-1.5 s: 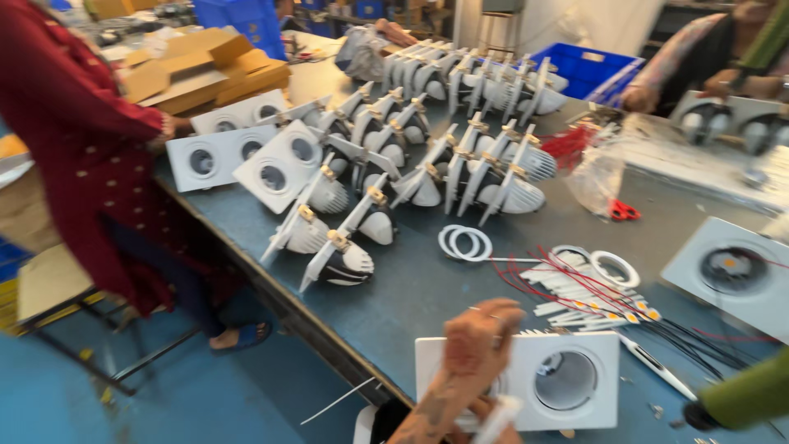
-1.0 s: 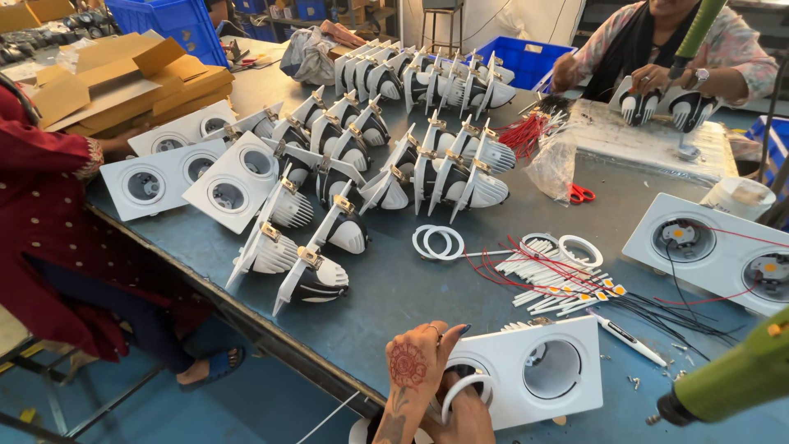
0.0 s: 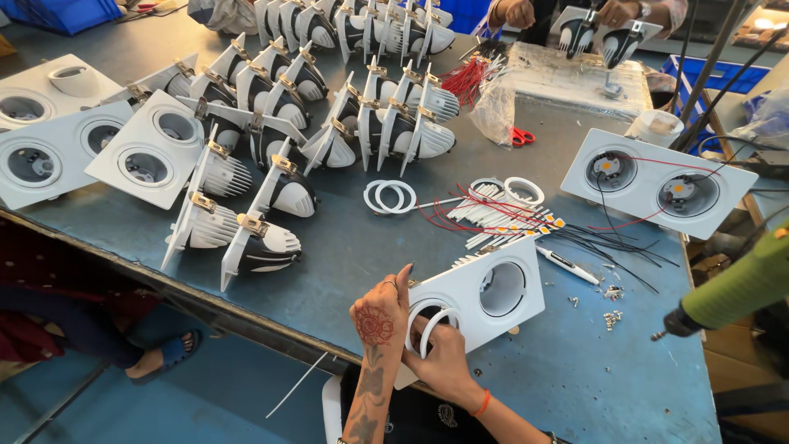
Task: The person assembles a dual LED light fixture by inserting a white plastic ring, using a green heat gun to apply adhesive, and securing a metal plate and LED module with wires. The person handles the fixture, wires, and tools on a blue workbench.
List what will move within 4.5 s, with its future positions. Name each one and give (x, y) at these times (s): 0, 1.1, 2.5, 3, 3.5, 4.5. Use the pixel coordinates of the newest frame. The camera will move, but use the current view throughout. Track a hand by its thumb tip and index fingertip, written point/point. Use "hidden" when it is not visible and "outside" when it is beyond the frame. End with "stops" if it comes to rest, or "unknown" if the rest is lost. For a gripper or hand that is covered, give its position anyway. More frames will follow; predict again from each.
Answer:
white dual-socket light fixture: (469, 308) (472, 308) hidden hidden hidden (430, 293)
white plastic rings: (435, 327) (439, 322) (104, 220) (86, 205) (98, 207) (98, 207)
left hand: (407, 268)/(396, 290) (411, 271)/(399, 297) outside outside (352, 293)/(346, 296) (294, 260)/(295, 253)
right hand: (396, 350)/(409, 340) (402, 343)/(410, 338) (100, 213)/(81, 215) (110, 216)/(110, 216) (189, 200)/(157, 220) unknown

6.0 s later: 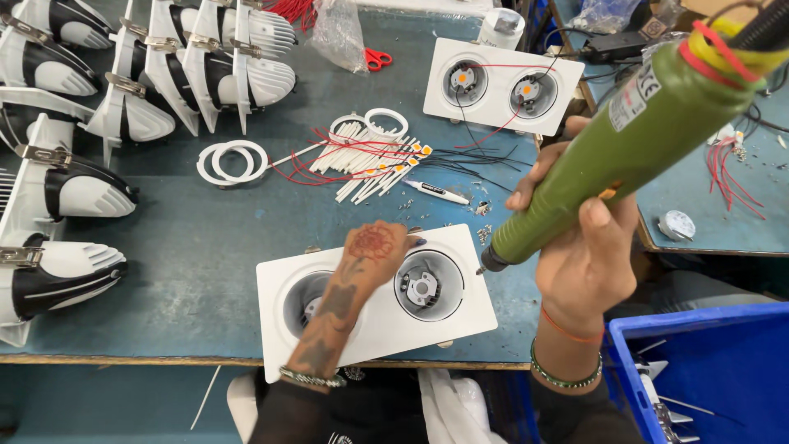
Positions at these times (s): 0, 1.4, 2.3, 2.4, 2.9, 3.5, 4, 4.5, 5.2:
green hanging electric screwdriver: (610, 154) (500, 231) (514, 252) (506, 253) (493, 256) (628, 185) stops
small white LED holder plate: (422, 286) (422, 286) (422, 286) (422, 286) (422, 286) (422, 286) (421, 302) (527, 286) (512, 275)
left hand: (419, 237)/(404, 239) (433, 241)/(416, 247) (438, 240)/(411, 252) (439, 241)/(411, 252) (437, 242)/(410, 253) (435, 241)/(410, 255) (435, 242)/(409, 254) (433, 244)/(414, 252) (417, 247)/(403, 255)
right hand: (602, 209)/(576, 140) (527, 257)/(463, 222) (549, 281)/(470, 244) (542, 284)/(463, 248) (529, 286)/(454, 251) (469, 316)/(460, 285) (438, 310)/(437, 300) (527, 304)/(526, 276) (518, 273)/(509, 267)

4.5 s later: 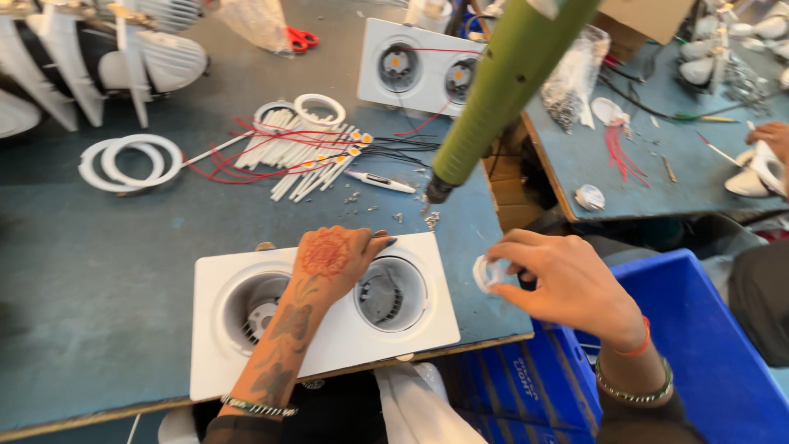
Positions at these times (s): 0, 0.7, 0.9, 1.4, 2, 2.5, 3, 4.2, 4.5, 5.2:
white dual-socket light fixture: (325, 312) (326, 310) (326, 308) (328, 308) (330, 307) (337, 308) (354, 304) (350, 288) stops
green hanging electric screwdriver: (503, 80) (503, 80) (503, 80) (503, 80) (503, 80) (503, 80) (512, 174) (407, 246) (397, 246) (400, 241)
small white LED holder plate: (489, 273) (464, 262) (471, 259) (479, 283) stops
left hand: (389, 239)/(369, 248) (371, 243)/(356, 253) (388, 242)/(363, 254) (385, 239)/(358, 252) (377, 240)/(354, 239) (317, 260)/(292, 273) (327, 252)/(303, 271) (327, 241)/(298, 267) (326, 241)/(300, 265) (318, 241)/(302, 261)
right hand: (489, 290)/(485, 263) (468, 259)/(459, 254) (478, 253)/(469, 249) (491, 282)/(489, 271) (432, 283)/(441, 253) (410, 256)/(452, 183) (492, 314)/(493, 173) (405, 309)/(346, 244) (396, 304)/(339, 244) (411, 299)/(343, 233)

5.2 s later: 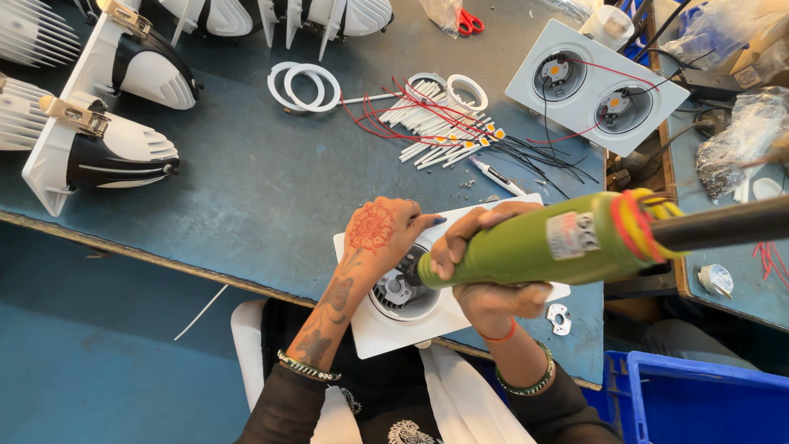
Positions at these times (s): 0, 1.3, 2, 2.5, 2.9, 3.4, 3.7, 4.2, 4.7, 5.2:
white dual-socket light fixture: (450, 274) (449, 272) (448, 271) (450, 272) (454, 273) (452, 276) (451, 276) (455, 274) (445, 290) (442, 282)
green hanging electric screwdriver: (536, 247) (530, 231) (539, 245) (540, 242) (727, 242) stops
small white LED holder plate: (396, 287) (396, 287) (396, 287) (396, 287) (396, 287) (392, 293) (394, 294) (511, 346) (587, 297) (561, 294)
left hand: (440, 219)/(415, 232) (434, 217)/(418, 223) (437, 218)/(418, 226) (438, 218)/(418, 225) (433, 221)/(416, 228) (424, 210)/(411, 220) (423, 211)/(407, 224) (422, 210)/(408, 227) (421, 221)/(409, 227) (415, 227)/(400, 236)
right hand: (557, 299)/(491, 219) (536, 278)/(468, 210) (559, 292)/(490, 223) (567, 290)/(493, 222) (547, 289)/(643, 247) (409, 302)/(403, 295) (414, 303)/(405, 290) (520, 367)/(511, 312) (583, 307)/(583, 281) (564, 287)/(549, 278)

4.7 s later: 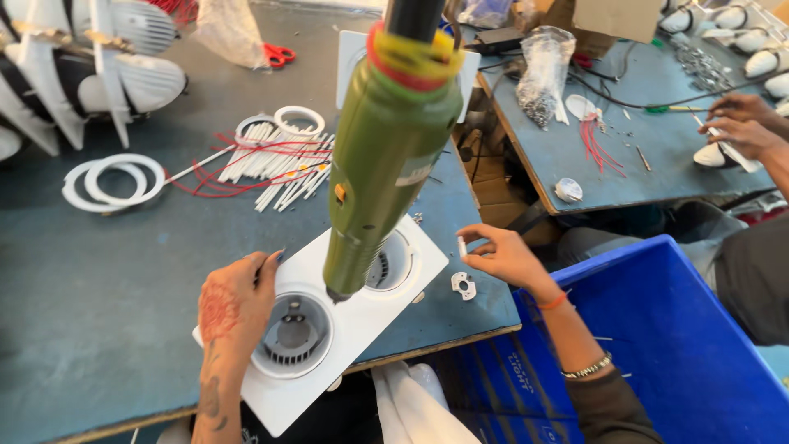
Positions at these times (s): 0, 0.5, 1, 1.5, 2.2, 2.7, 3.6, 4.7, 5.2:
white dual-socket light fixture: (330, 308) (326, 301) (327, 301) (316, 306) (316, 300) (323, 298) (319, 303) (327, 305) (322, 309)
small white LED holder plate: (462, 248) (451, 252) (449, 259) (471, 259) hidden hidden hidden hidden (451, 297)
left hand: (274, 256)/(269, 266) (276, 263)/(269, 277) (288, 265)/(277, 273) (300, 263)/(274, 265) (284, 260)/(266, 244) (252, 282)/(237, 254) (248, 286)/(236, 283) (315, 281)/(289, 249) (302, 285)/(284, 248)
right hand: (464, 258)/(457, 235) (452, 244)/(439, 242) (449, 252)/(444, 248) (475, 257)/(470, 245) (411, 272)/(404, 285) (425, 276)/(413, 277) (414, 290)/(409, 269) (411, 305)/(413, 283) (443, 300)/(430, 280)

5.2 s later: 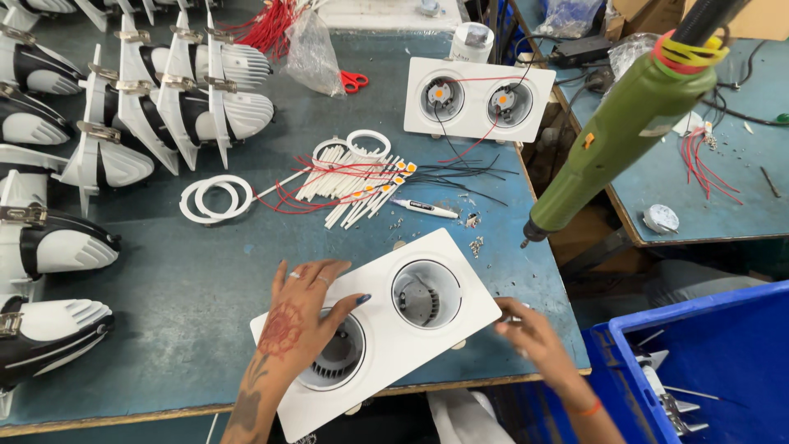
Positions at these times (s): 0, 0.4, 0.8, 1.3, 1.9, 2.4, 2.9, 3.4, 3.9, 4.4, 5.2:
small white LED holder plate: (509, 323) (511, 360) (418, 378) (247, 383) (249, 315) (289, 237) (299, 212) (320, 195) (320, 198) (321, 203) hidden
LED module with red and black wires: hidden hidden hidden hidden (406, 133) (306, 214) (300, 215) (318, 199) (319, 204) (321, 209) hidden
left hand: (359, 301)/(345, 266) (428, 388)/(439, 353) (414, 381)/(408, 349) (251, 395)/(223, 355) (238, 333)/(233, 302) (278, 253)/(265, 231) (281, 230)/(286, 200) (186, 243)/(189, 206) (305, 219)/(315, 190) (306, 222)/(315, 205) (295, 233)/(299, 231)
right hand: (500, 326)/(488, 303) (521, 363)/(519, 351) (530, 302)/(528, 291) (403, 190)/(400, 184) (404, 129)/(403, 125) (324, 207)/(323, 209) (320, 222)/(310, 198) (327, 199)/(313, 183) (333, 198)/(316, 178) (327, 210)/(317, 194) (687, 235)/(700, 225)

